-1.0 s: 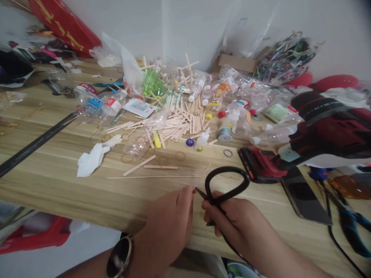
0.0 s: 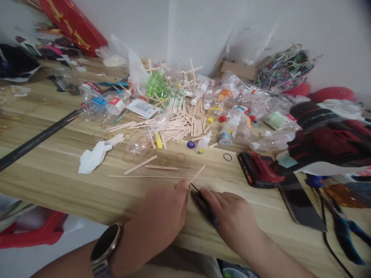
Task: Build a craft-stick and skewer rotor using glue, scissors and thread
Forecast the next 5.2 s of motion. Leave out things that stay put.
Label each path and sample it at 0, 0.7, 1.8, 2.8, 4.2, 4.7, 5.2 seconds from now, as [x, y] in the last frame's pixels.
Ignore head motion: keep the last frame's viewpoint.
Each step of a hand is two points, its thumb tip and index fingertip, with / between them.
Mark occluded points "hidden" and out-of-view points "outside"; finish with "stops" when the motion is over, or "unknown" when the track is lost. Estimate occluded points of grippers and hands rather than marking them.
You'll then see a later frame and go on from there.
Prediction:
black loop-handled scissors: [204, 207] [214, 207] [210, 208] [233, 199] [230, 187] [230, 185] [234, 186]
wooden craft stick: [191, 181] [193, 175] [193, 183] [200, 200] [174, 184] stops
left hand: [181, 194]/[188, 192] [186, 176]/[194, 176] [186, 194]/[193, 188] [189, 198]/[180, 222] [185, 141]/[183, 134] [184, 142]/[183, 136] [175, 160]/[172, 166]
right hand: [204, 195]/[197, 201] [201, 199]/[197, 216] [196, 197]/[195, 218] [223, 192]/[231, 202] [222, 177]/[231, 187] [222, 177]/[232, 187] [227, 176]/[234, 186]

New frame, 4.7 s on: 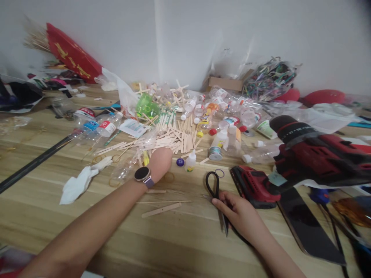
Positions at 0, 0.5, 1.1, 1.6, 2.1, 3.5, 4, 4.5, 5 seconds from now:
black loop-handled scissors: [221, 207] [224, 208] [214, 243] [205, 236] [205, 236] [203, 237] [199, 230] [187, 228] [191, 229]
wooden craft stick: hidden [164, 179] [183, 236] [185, 233] [185, 233] [184, 233] [181, 234] [183, 233] [186, 234]
left hand: [174, 160]/[172, 153] [158, 183]/[156, 189] [171, 255]/[179, 246] [174, 267]/[182, 258] [173, 269]/[183, 258] [174, 269]/[180, 259] [161, 260]/[172, 259] [165, 261]/[174, 264] [174, 261]/[178, 262]
right hand: [212, 198]/[224, 209] [216, 197]/[226, 208] [207, 240]/[211, 242] [205, 235]/[212, 232] [211, 234]/[212, 233] [208, 233]/[209, 232] [199, 231]/[203, 227] [205, 232]/[196, 229] [206, 229]/[199, 226]

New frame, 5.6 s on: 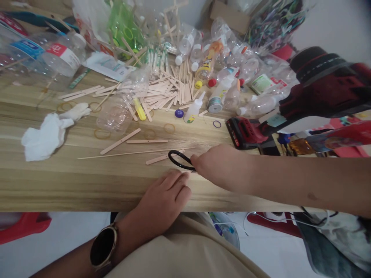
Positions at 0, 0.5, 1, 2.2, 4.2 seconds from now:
black loop-handled scissors: [195, 168] [208, 177] [194, 172] [192, 178] [216, 182]
wooden craft stick: [190, 171] [189, 172] [185, 174] [184, 174] [196, 163]
left hand: [182, 192]/[184, 193] [154, 180]/[162, 176] [172, 189]/[174, 188] [169, 192]/[176, 190] [188, 178]/[191, 184]
right hand: [211, 172]/[200, 168] [202, 175]/[204, 183] [209, 175]/[200, 176] [210, 177]/[201, 182] [220, 176]/[211, 183]

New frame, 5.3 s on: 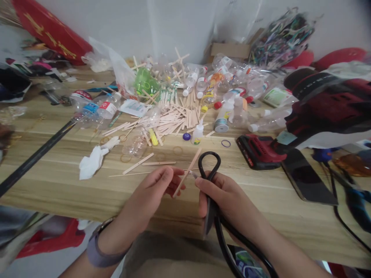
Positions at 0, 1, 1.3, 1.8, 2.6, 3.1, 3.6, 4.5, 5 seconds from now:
black loop-handled scissors: [212, 202] [216, 211] [214, 217] [219, 205] [222, 218] [231, 211] [225, 213] [213, 203] [215, 203]
wooden craft stick: [187, 172] [193, 186] [191, 191] [191, 191] [197, 201] [170, 168] [185, 186] [192, 182] [194, 182]
left hand: [176, 166]/[184, 174] [193, 183]/[184, 211] [193, 187]/[185, 210] [194, 188]/[186, 212] [199, 192]/[189, 217] [183, 181]/[169, 194] [188, 176]/[189, 190] [188, 188]/[193, 190] [191, 189]/[198, 189]
right hand: [192, 176]/[200, 196] [193, 193]/[191, 206] [204, 201]/[203, 211] [199, 200]/[208, 214] [199, 199]/[219, 239] [214, 201]/[216, 219] [206, 202]/[212, 219] [200, 192]/[206, 207] [201, 193]/[209, 204]

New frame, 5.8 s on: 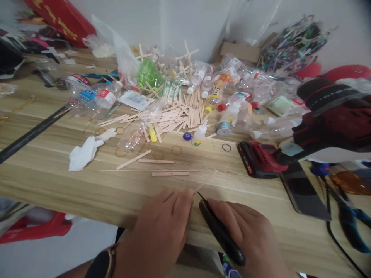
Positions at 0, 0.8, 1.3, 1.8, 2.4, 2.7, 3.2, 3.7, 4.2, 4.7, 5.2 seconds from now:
black loop-handled scissors: [216, 224] [214, 218] [212, 220] [208, 219] [203, 207] [213, 212] [202, 203] [216, 217] [227, 217] [216, 212] [211, 210]
wooden craft stick: [196, 192] [194, 193] [195, 191] [190, 182] [190, 181] [191, 177] [189, 180] [194, 181] [193, 187] stops
left hand: [177, 209]/[193, 196] [176, 214]/[190, 197] [182, 207]/[192, 192] [178, 197]/[187, 184] [178, 197]/[188, 182] [177, 192]/[189, 178] [174, 193]/[185, 180] [183, 183]/[193, 183] [186, 191]/[195, 185] [184, 192]/[191, 195] [183, 202]/[193, 190]
right hand: [215, 211]/[201, 209] [199, 199]/[205, 215] [195, 199]/[205, 215] [191, 189]/[199, 222] [190, 188]/[198, 205] [192, 180]/[206, 219] [190, 188]/[197, 203] [201, 187]/[199, 204] [208, 201]/[211, 221] [203, 198]/[212, 217] [199, 199]/[203, 214]

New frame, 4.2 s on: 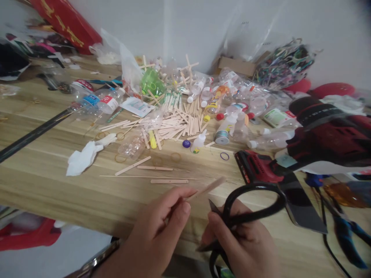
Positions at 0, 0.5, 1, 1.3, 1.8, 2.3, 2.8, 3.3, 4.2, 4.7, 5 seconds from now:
black loop-handled scissors: [225, 229] [215, 223] [209, 221] [212, 228] [197, 226] [199, 221] [202, 224] [227, 203] [227, 186] stops
wooden craft stick: [192, 197] [190, 198] [192, 197] [196, 196] [188, 194] [187, 192] [185, 198] [182, 205] [153, 186] [179, 194] [182, 203]
thin bamboo skewer: [148, 177] [148, 177] [148, 177] [148, 177] [148, 177] [148, 177] [148, 177] [148, 177] [148, 179] [169, 184] [186, 189]
left hand: [185, 201]/[194, 194] [183, 201]/[190, 204] [182, 211]/[192, 199] [183, 209]/[194, 198] [174, 210]/[189, 208] [172, 204]/[186, 197] [170, 190]/[181, 183] [179, 206]/[171, 231] [150, 188]/[155, 200] [173, 195]/[176, 205] [182, 203]/[182, 221]
right hand: [206, 211]/[210, 232] [202, 208]/[210, 228] [198, 209]/[201, 224] [195, 201]/[207, 246] [204, 210]/[194, 213] [186, 199]/[192, 217] [189, 196]/[192, 223] [214, 189]/[221, 209] [200, 177]/[197, 183] [199, 182]/[196, 189] [192, 194]/[191, 175]

